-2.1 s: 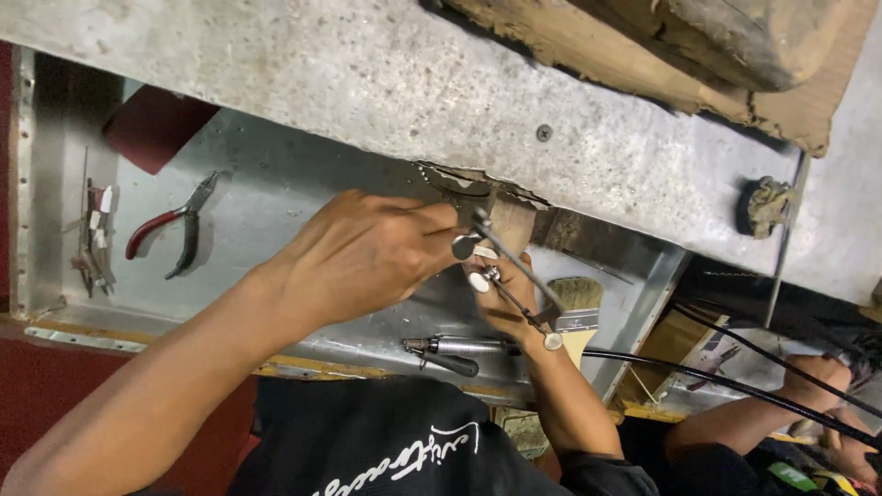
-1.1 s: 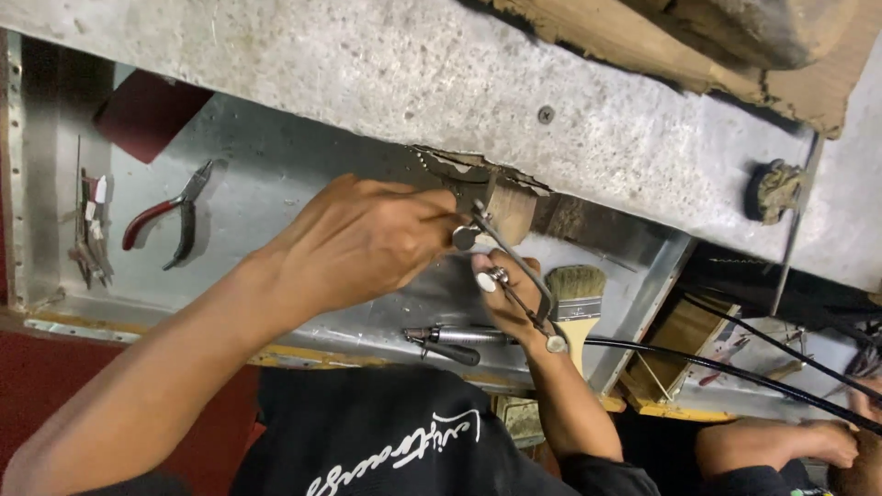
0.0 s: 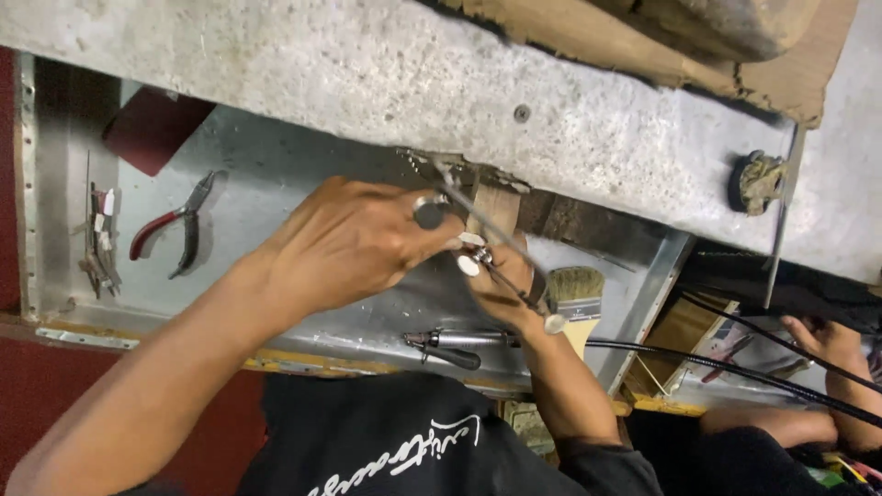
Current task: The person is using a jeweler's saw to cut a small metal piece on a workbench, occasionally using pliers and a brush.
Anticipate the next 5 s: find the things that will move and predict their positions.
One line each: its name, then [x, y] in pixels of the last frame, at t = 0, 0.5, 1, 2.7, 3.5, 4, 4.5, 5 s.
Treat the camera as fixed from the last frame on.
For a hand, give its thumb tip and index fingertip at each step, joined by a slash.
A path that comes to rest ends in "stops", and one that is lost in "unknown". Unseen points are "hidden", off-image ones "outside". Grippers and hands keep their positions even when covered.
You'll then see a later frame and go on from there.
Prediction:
jeweler's saw: [496, 252] [510, 277] [507, 275] [500, 267] [484, 266] [489, 273] [496, 280] [494, 284]
left hand: [424, 233]/[440, 227] [417, 219]/[402, 242] [417, 215]/[433, 241] [413, 222]/[370, 245] [448, 241]/[398, 245] [427, 245]/[360, 250] [419, 222]/[384, 240] [428, 236]/[381, 244]
right hand: [462, 254]/[462, 268] [477, 268]/[501, 296] [473, 261]/[488, 290] [479, 256]/[488, 260] [477, 258]/[481, 277] [480, 267]/[490, 288] [489, 267]/[497, 287] [489, 265]/[502, 292]

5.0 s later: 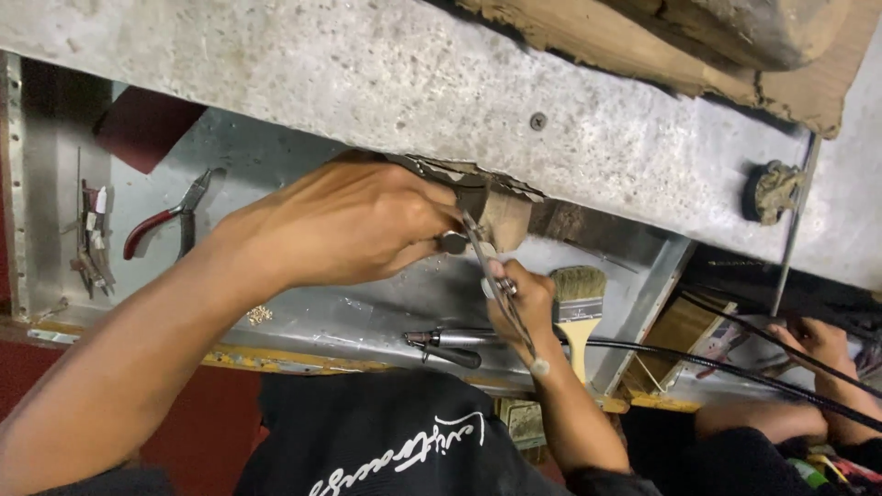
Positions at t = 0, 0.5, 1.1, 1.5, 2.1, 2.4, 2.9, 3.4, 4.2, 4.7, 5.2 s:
jeweler's saw: [499, 287] [487, 272] [474, 259] [466, 254] [498, 276] [473, 250] [491, 257] [475, 270] [482, 306] [669, 347] [554, 308]
thin metal strip: [482, 249] [477, 248] [475, 246] [481, 245] [483, 252] [484, 256] [476, 265] [466, 329] [475, 376] [480, 404] [419, 347]
left hand: [436, 243]/[388, 251] [445, 250]/[420, 246] [449, 254]/[437, 231] [450, 247]/[457, 223] [442, 253]/[386, 245] [451, 251]/[452, 228] [461, 255]/[421, 228] [441, 290]/[363, 287] [423, 306]/[417, 306] [448, 354]/[456, 343] [415, 322]/[411, 321]
right hand: [493, 268]/[507, 295] [485, 262]/[494, 283] [493, 257]/[503, 275] [463, 247]/[499, 284] [489, 256]/[503, 287] [480, 247]/[502, 275] [490, 254]/[500, 279] [462, 267]/[473, 288] [460, 297]/[476, 318] [467, 340]/[463, 326] [492, 313]/[486, 310]

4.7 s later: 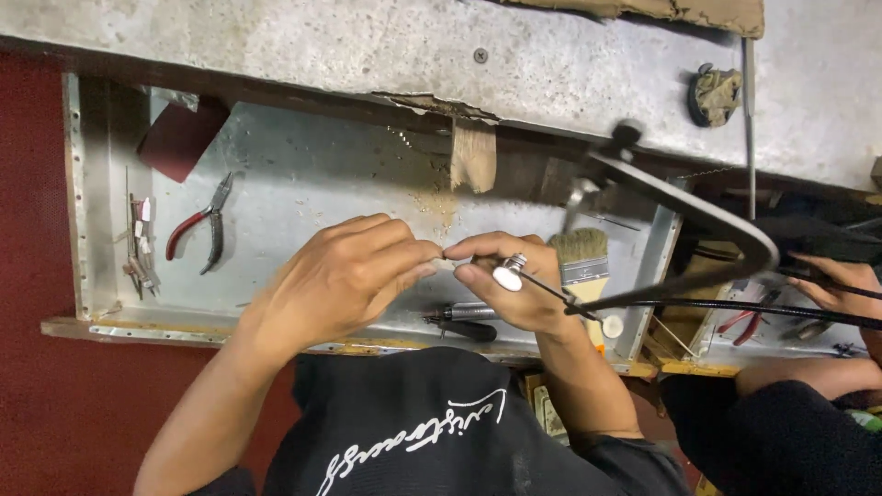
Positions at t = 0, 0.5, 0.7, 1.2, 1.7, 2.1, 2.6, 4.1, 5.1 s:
jeweler's saw: [634, 241] [530, 230] [615, 209] [692, 208] [693, 220] [662, 242] [620, 217] [670, 309] [680, 323]
red and black handled pliers: [208, 218] [208, 218] [208, 218] [209, 219] [210, 227] [322, 268] [365, 271] [414, 269] [441, 269]
thin metal strip: [444, 263] [410, 272] [403, 261] [386, 234] stops
tiny metal piece: hidden hidden hidden hidden hidden hidden hidden [455, 278] [474, 255]
left hand: [432, 266]/[441, 262] [416, 276]/[413, 277] [391, 263]/[371, 262] [230, 243]/[191, 203] [231, 226]/[218, 214] [314, 277]/[314, 259] [380, 278]/[377, 268] [430, 275]/[436, 246] [405, 300]/[446, 245]
right hand: [455, 268]/[450, 255] [475, 243]/[470, 242] [482, 242]/[483, 238] [480, 271]/[486, 259] [516, 246]/[507, 245] [517, 240]/[518, 234] [475, 264]/[477, 259] [457, 279]/[460, 269] [472, 261]/[484, 249]

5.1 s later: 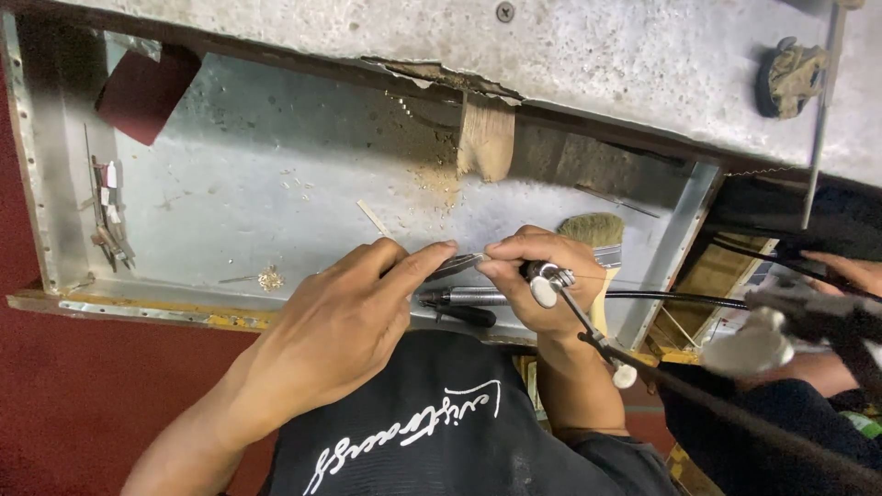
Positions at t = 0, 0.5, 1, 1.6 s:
jeweler's saw: [717, 358] [720, 343] [528, 197] [485, 216]
tiny metal piece: [482, 256] [487, 253] [467, 172] [473, 169]
left hand: [401, 305]/[451, 244] [409, 304]/[460, 238] [414, 243]/[446, 172] [396, 242]/[455, 169]
right hand: [479, 263]/[494, 250] [487, 258]/[492, 246] [490, 234]/[487, 230] [488, 235]/[489, 231]

